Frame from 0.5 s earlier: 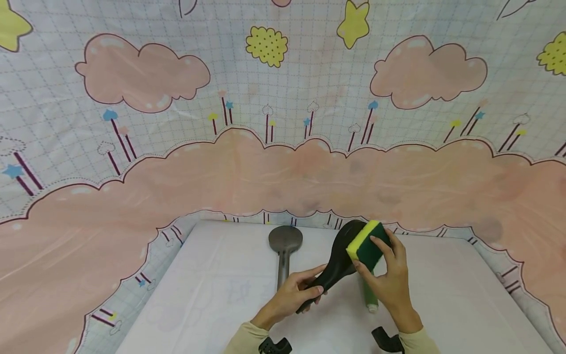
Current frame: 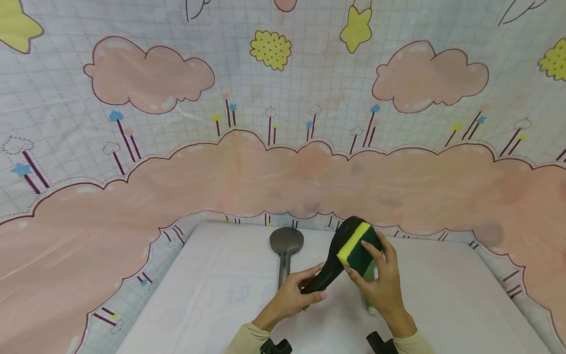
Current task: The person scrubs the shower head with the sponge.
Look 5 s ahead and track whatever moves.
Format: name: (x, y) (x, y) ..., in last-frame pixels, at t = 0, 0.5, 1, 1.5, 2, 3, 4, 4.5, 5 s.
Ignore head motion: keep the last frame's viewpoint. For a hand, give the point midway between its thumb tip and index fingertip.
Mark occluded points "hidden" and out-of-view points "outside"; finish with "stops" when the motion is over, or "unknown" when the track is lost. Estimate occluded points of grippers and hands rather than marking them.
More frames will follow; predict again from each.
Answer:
black shower head: (336, 254) (333, 248) (343, 258) (340, 255) (337, 252) (329, 246) (323, 244) (323, 245) (319, 241)
yellow and green sponge: (359, 247) (354, 248) (373, 242) (371, 242) (371, 243) (368, 245) (363, 247) (361, 248) (350, 257)
left hand: (320, 277) (317, 274) (322, 281) (319, 288) (317, 286) (312, 280) (306, 274) (304, 267) (299, 267)
right hand: (347, 255) (346, 257) (365, 248) (362, 247) (362, 247) (357, 251) (356, 255) (353, 256) (341, 268)

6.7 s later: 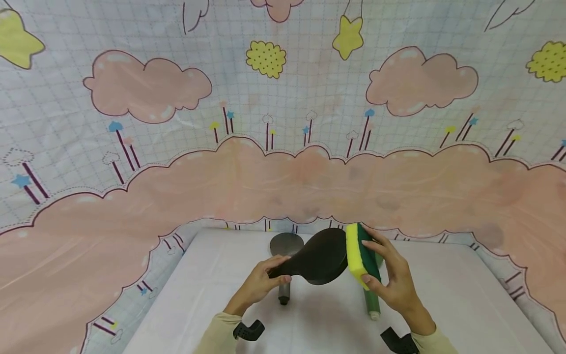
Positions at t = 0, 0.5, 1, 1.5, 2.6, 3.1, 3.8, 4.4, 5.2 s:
black shower head: (315, 260) (319, 267) (315, 254) (314, 254) (314, 243) (314, 239) (314, 236) (315, 237) (319, 242)
yellow and green sponge: (362, 255) (365, 253) (362, 247) (360, 246) (361, 237) (358, 238) (356, 235) (348, 240) (354, 233)
left hand: (287, 268) (290, 272) (291, 265) (291, 270) (300, 265) (301, 262) (302, 262) (303, 260) (305, 267)
right hand: (354, 257) (361, 253) (357, 251) (354, 249) (354, 241) (350, 246) (345, 244) (335, 249) (340, 242)

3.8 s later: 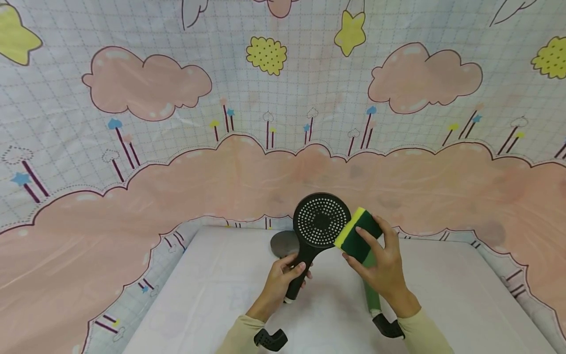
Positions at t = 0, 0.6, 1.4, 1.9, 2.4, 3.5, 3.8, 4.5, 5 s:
black shower head: (315, 235) (316, 235) (320, 241) (320, 240) (324, 244) (322, 250) (321, 258) stops
yellow and green sponge: (357, 234) (349, 239) (355, 232) (349, 237) (355, 230) (347, 232) (338, 232) (339, 230) (332, 240)
left hand: (303, 260) (304, 259) (306, 265) (307, 264) (309, 267) (309, 272) (312, 271) (313, 274) (312, 268)
right hand: (346, 243) (336, 248) (341, 241) (336, 245) (342, 241) (334, 242) (325, 242) (324, 240) (318, 249)

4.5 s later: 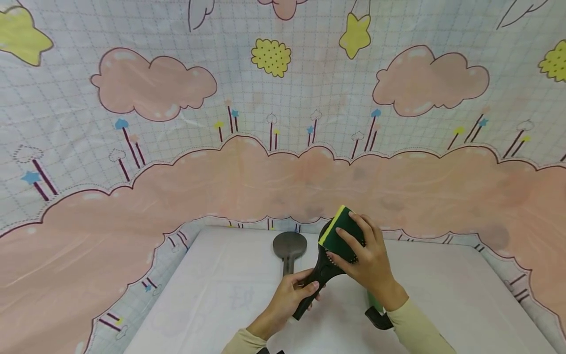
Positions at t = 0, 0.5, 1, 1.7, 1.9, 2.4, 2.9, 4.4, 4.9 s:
black shower head: (325, 264) (321, 264) (322, 241) (321, 243) (321, 244) (321, 244) (320, 245) (317, 231) (314, 228)
yellow and green sponge: (341, 233) (335, 243) (330, 252) (336, 254) (340, 251) (356, 244) (361, 244) (322, 263) (318, 278)
left hand: (315, 276) (314, 270) (308, 263) (308, 262) (308, 263) (304, 262) (302, 263) (299, 252) (298, 247)
right hand: (327, 242) (320, 251) (317, 262) (323, 264) (327, 261) (342, 253) (347, 251) (310, 273) (305, 291)

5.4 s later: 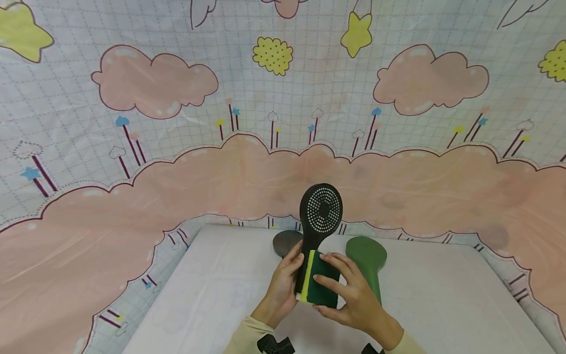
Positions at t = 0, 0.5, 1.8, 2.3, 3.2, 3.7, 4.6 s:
black shower head: (317, 227) (319, 232) (314, 233) (322, 234) (322, 241) stops
yellow and green sponge: (320, 278) (325, 267) (322, 281) (329, 266) (350, 248) (362, 240) (354, 244)
left hand: (299, 245) (302, 247) (305, 252) (307, 254) (304, 257) (299, 261) (305, 258)
right hand: (307, 291) (312, 279) (308, 294) (316, 279) (338, 260) (352, 252) (340, 255)

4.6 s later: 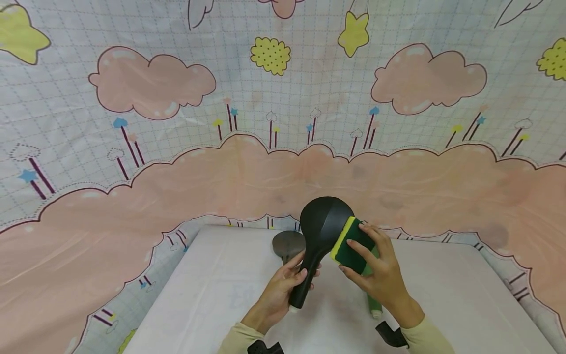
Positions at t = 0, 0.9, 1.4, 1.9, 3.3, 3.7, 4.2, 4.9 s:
black shower head: (319, 240) (319, 242) (317, 234) (313, 232) (317, 244) (320, 248) (324, 256) (323, 254)
yellow and green sponge: (353, 244) (335, 257) (324, 269) (321, 277) (332, 264) (336, 260) (351, 250) (360, 248)
left hand: (304, 258) (305, 260) (302, 254) (300, 250) (306, 270) (308, 275) (307, 283) (306, 275)
right hand: (339, 255) (322, 267) (312, 282) (309, 290) (319, 278) (324, 271) (339, 261) (348, 256)

